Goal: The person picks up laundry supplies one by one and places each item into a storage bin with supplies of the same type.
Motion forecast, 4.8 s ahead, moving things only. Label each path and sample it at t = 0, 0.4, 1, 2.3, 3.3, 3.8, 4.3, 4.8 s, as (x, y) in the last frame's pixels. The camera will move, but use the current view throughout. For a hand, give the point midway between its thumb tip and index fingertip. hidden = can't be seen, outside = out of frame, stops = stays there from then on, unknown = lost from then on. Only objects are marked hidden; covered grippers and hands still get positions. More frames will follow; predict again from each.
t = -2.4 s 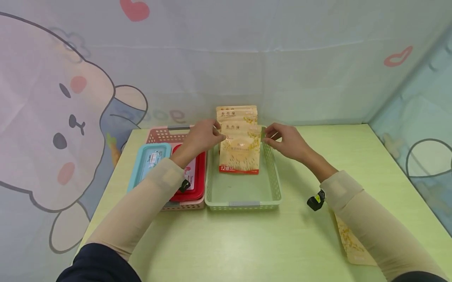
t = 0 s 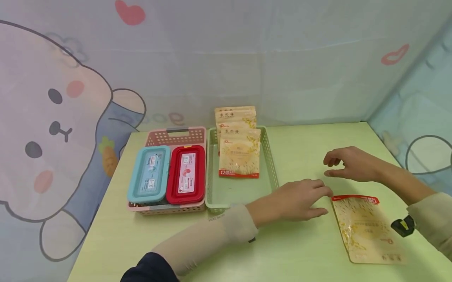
yellow laundry pouch with red strip: (366, 230) (366, 230) (366, 230) (367, 231) (359, 221) (364, 207) (359, 190) (348, 179)
left hand: (321, 201) (328, 214) (330, 222) (333, 216) (323, 208) (323, 198) (318, 186) (315, 182)
right hand: (317, 169) (322, 175) (336, 189) (358, 200) (362, 200) unknown

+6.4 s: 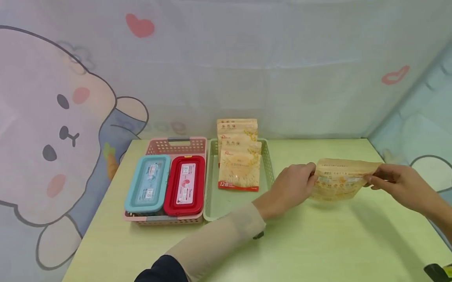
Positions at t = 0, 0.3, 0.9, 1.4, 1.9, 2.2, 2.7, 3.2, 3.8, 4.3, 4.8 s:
yellow laundry pouch with red strip: (340, 179) (336, 175) (325, 170) (312, 162) (294, 158) (285, 158) (272, 157) (259, 163) (247, 167) (243, 174) (242, 179)
left hand: (306, 178) (304, 173) (295, 167) (282, 159) (265, 156) (256, 156) (244, 156) (234, 161) (222, 163) (220, 168) (218, 173)
right hand: (357, 178) (354, 175) (344, 168) (330, 159) (314, 155) (304, 155) (290, 156) (279, 161) (266, 166) (261, 172) (259, 176)

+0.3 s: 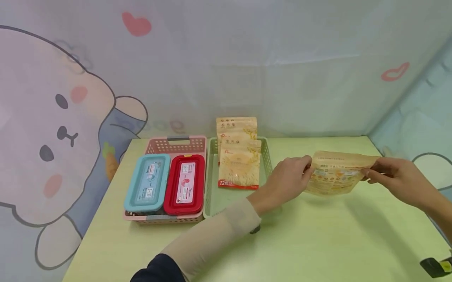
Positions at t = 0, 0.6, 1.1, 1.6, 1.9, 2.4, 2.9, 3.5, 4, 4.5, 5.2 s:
yellow laundry pouch with red strip: (336, 173) (325, 169) (312, 161) (294, 156) (285, 157) (272, 156) (259, 162) (246, 166) (243, 172) (241, 178) (240, 178)
left hand: (303, 171) (295, 165) (281, 157) (265, 154) (256, 155) (243, 155) (234, 160) (222, 162) (220, 167) (218, 172) (218, 172)
right hand: (354, 173) (344, 166) (330, 157) (314, 153) (304, 153) (290, 155) (278, 159) (265, 165) (261, 170) (259, 175) (257, 175)

